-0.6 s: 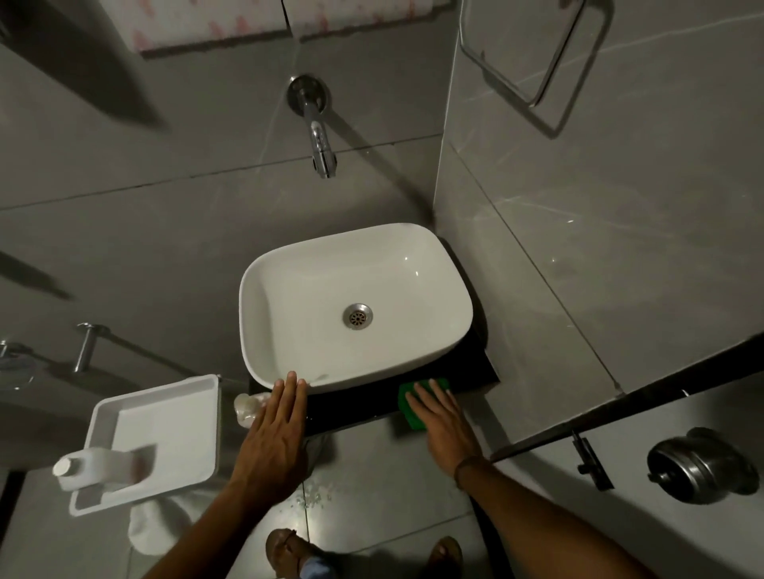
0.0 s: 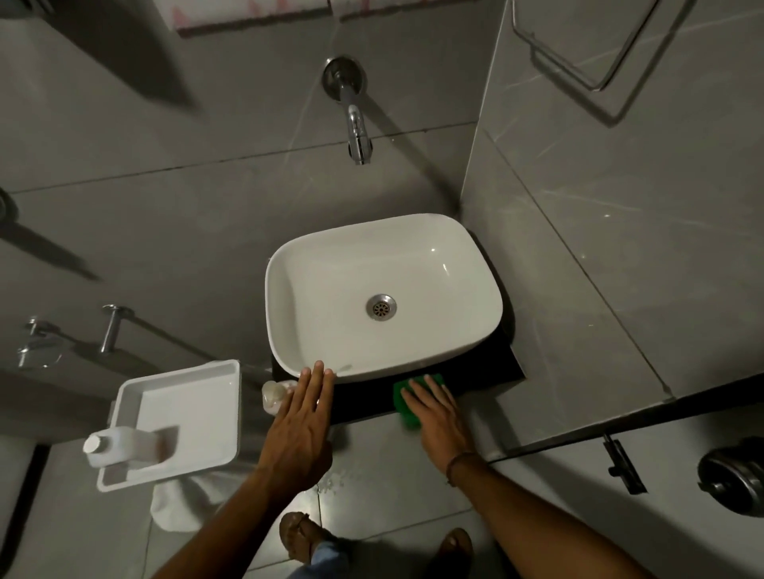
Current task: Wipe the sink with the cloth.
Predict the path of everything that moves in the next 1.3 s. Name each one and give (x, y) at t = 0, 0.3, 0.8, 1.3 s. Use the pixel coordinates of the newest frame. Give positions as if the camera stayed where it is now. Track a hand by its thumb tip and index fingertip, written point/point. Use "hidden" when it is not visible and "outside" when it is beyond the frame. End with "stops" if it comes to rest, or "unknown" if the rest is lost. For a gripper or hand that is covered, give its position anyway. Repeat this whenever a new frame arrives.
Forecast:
green cleaning cloth: (413, 399) (376, 409) (372, 419) (234, 475)
left hand: (319, 437)/(320, 368) (318, 438)/(319, 367) (327, 484)/(315, 408) unknown
right hand: (435, 423)/(410, 393) (393, 437)/(362, 411) (395, 440)/(357, 415) (257, 484)/(225, 457)

